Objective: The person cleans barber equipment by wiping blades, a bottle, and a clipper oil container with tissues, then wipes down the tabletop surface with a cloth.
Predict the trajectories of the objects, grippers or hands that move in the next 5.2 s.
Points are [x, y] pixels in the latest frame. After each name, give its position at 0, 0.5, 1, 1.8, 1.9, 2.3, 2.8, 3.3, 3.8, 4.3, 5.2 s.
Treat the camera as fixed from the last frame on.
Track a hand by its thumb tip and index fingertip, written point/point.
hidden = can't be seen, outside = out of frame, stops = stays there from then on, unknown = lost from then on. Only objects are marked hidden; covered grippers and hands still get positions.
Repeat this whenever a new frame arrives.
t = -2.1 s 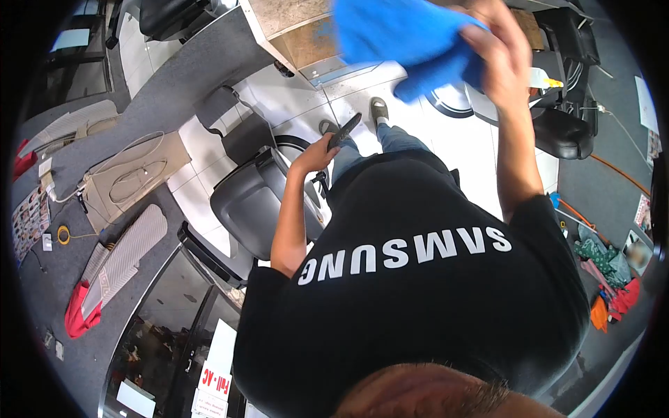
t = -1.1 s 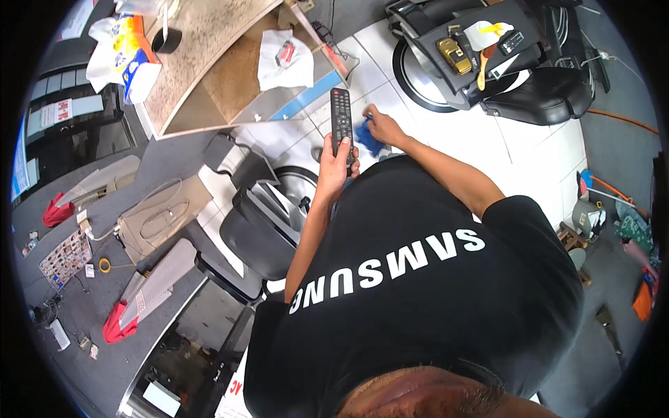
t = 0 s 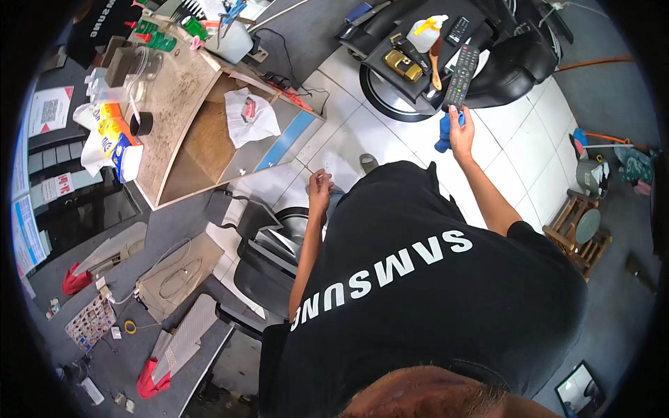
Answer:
blue cloth: [447, 132] [331, 163] [307, 171] [292, 165] [296, 165] [281, 140] [269, 162] [264, 175] [264, 182] [253, 203] [244, 224]
long black remote control: [460, 78] [283, 152] [240, 165] [207, 153] [205, 152] [208, 161] stops
gold hair clipper: [403, 66] [403, 66] [403, 66] [403, 66] [403, 66] [403, 66] [403, 66] [396, 62] [394, 69] [220, 167] [209, 144]
left hand: [327, 173]/[324, 167] [311, 147]/[303, 151] [257, 169]/[252, 174] [223, 154]/[201, 164] [219, 151]/[198, 160] [300, 146]/[273, 118] [268, 151]/[268, 147] [262, 165]/[262, 161] [260, 172]/[261, 168] [247, 196]/[252, 194] [237, 219]/[243, 218]
right hand: [452, 107]/[450, 109] [322, 172]/[321, 157] [293, 179]/[299, 167] [268, 163]/[277, 155] [271, 158]/[280, 150] [265, 125]/[272, 112] [395, 75]/[406, 57] [397, 73]/[410, 58] [389, 79]/[406, 64] [214, 179]/[221, 164] [223, 164]/[225, 149]

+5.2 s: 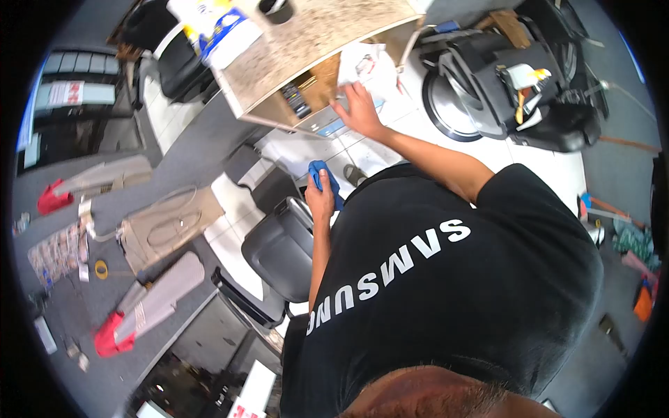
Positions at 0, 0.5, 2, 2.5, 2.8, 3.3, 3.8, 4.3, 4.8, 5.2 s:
blue cloth: [324, 180] [367, 142] [326, 178] [335, 162] [368, 144] [389, 127] [320, 127] [311, 115] [310, 140] [314, 152]
black hair trimmer: [507, 84] [510, 84] [318, 71] [327, 71] stops
white spray bottle with yellow nozzle: [526, 76] [526, 76] [526, 76] [526, 76] [526, 76] [523, 75] [468, 86] [337, 88] [312, 90] [300, 85]
left hand: [322, 170]/[320, 173] [372, 131]/[364, 128] [326, 169]/[318, 167] [339, 153]/[330, 151] [375, 134]/[363, 132] [399, 120]/[382, 119] [312, 108]/[312, 116] [295, 92]/[299, 102] [298, 126]/[304, 129] [302, 139]/[306, 142]
right hand: [333, 104]/[340, 91] [514, 98]/[523, 98] [316, 69]/[325, 65] [362, 84]/[366, 74] [487, 120]/[489, 122] [522, 77]/[526, 66] [470, 82]/[473, 74] [322, 86]/[345, 68] [296, 89]/[310, 64] [281, 85]/[303, 55]

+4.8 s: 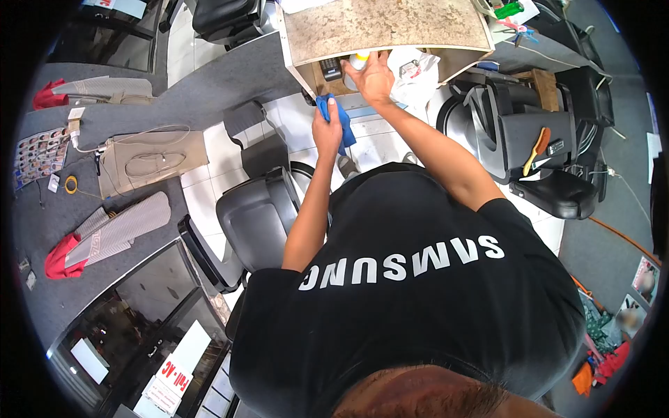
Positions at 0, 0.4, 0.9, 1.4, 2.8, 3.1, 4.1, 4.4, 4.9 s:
blue cloth: [336, 118] [334, 132] [378, 126] [416, 135] [365, 36] [356, 99] [516, 42] [453, 8] outside
white spray bottle with yellow nozzle: [355, 72] [345, 63] [353, 65] [353, 65] hidden hidden hidden hidden hidden
small black cup with pink brush: outside outside outside outside outside outside outside outside [326, 4]
left hand: [330, 101]/[332, 106] [329, 114]/[329, 119] [372, 116]/[383, 117] [411, 119]/[407, 118] [297, 83]/[290, 59] [227, 117]/[242, 98] outside outside [348, 17]/outside
right hand: [342, 65]/[366, 47] [328, 55]/[361, 36] [385, 128]/[384, 121] [430, 119]/[421, 123] [345, 71]/[343, 36] [376, 79]/[360, 74] [532, 58]/[511, 43] [439, 12]/outside outside

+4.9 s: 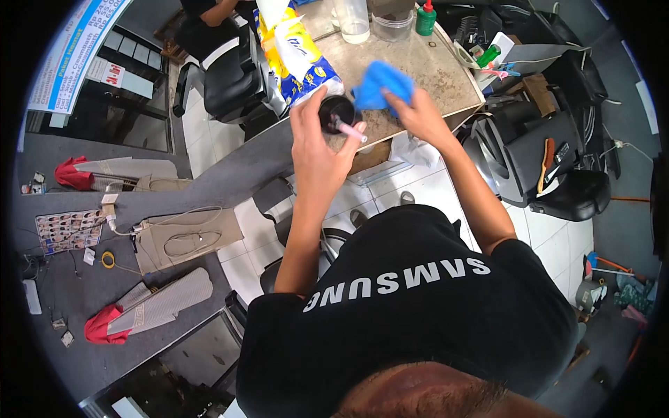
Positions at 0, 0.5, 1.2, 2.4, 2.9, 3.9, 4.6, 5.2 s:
blue cloth: [383, 86] [387, 94] [449, 91] [386, 119] [372, 116] [326, 62] [318, 61] [324, 58]
small black cup with pink brush: [338, 114] [314, 139] [357, 76] [398, 59] stops
yellow and blue tissue pack: [298, 57] [298, 57] [298, 57] [296, 53] [286, 62] [240, 149] [235, 165] [228, 165]
left hand: [360, 127]/[324, 89] [333, 145]/[296, 112] [377, 88]/[347, 46] [318, 93]/[287, 75] [268, 93]/[268, 88] [224, 197]/[231, 186] [221, 211]/[227, 200] [212, 218]/[214, 201]
right hand: [386, 90]/[385, 77] [373, 120]/[377, 94] [446, 104]/[453, 92] [375, 149]/[371, 115] [368, 144]/[365, 105] [328, 78]/[319, 61] [303, 77]/[305, 54] [322, 42]/[324, 42]

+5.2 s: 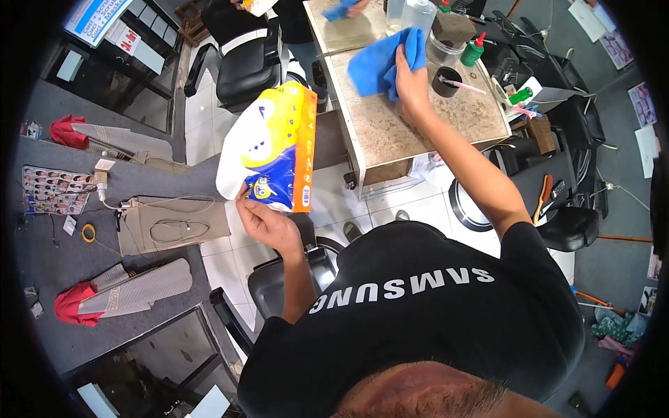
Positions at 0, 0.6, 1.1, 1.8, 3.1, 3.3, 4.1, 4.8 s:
blue cloth: [387, 65] [355, 129] [430, 91] [477, 174] [460, 111] [451, 97] [465, 100] [466, 101]
small black cup with pink brush: [446, 82] [446, 82] [446, 82] [446, 82] [423, 91] stops
yellow and blue tissue pack: [274, 146] [278, 139] [295, 104] [368, 49] stops
white tissue sheets: hidden hidden hidden hidden hidden hidden [348, 28] [519, 107]
left hand: [245, 202]/[247, 183] [251, 189]/[254, 175] [269, 142]/[270, 130] [369, 82]/[358, 80] [441, 101]/[418, 68] [440, 102]/[418, 69] [348, 31]/[339, 30] [470, 101]/[453, 58]
right hand: [391, 49]/[388, 49] [358, 162]/[339, 146] [423, 97]/[423, 92] [503, 161]/[496, 153] [474, 127]/[468, 111] [468, 115]/[458, 97] [469, 130]/[464, 93] [541, 112]/[526, 100]

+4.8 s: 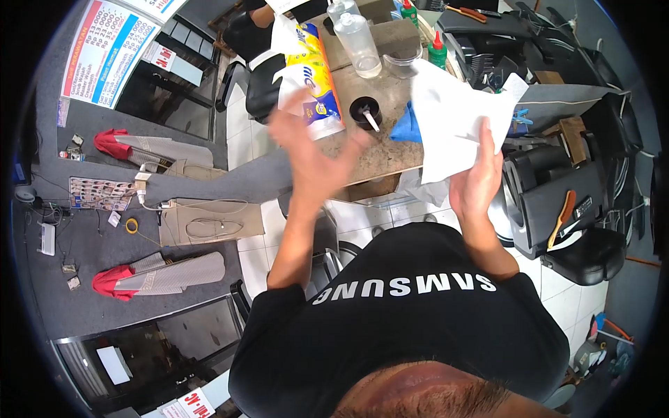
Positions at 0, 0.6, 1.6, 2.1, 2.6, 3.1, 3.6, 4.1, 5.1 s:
white tissue sheets: [458, 120] [410, 108] [463, 147] [500, 205] [463, 198] [501, 195] [501, 184] [507, 186] [475, 177]
clear plastic bottle: [359, 46] [359, 46] [333, 34] [420, 194] [444, 209] [476, 238] [480, 226] [471, 225] [465, 221]
left hand: [363, 132]/[322, 96] [421, 168]/[425, 151] [354, 42]/[328, 37] [422, 223]/[425, 187] [454, 228]/[454, 196] [485, 242]/[481, 212] [484, 242]/[478, 218] [475, 234]/[470, 214] [469, 235]/[459, 211]
right hand: [488, 123]/[472, 109] [450, 123]/[425, 107] [483, 154]/[475, 141] [473, 223]/[481, 204] [458, 215]/[476, 191] [505, 205]/[499, 187] [511, 191]/[495, 185] [507, 195]/[495, 189] [479, 187]/[482, 185]

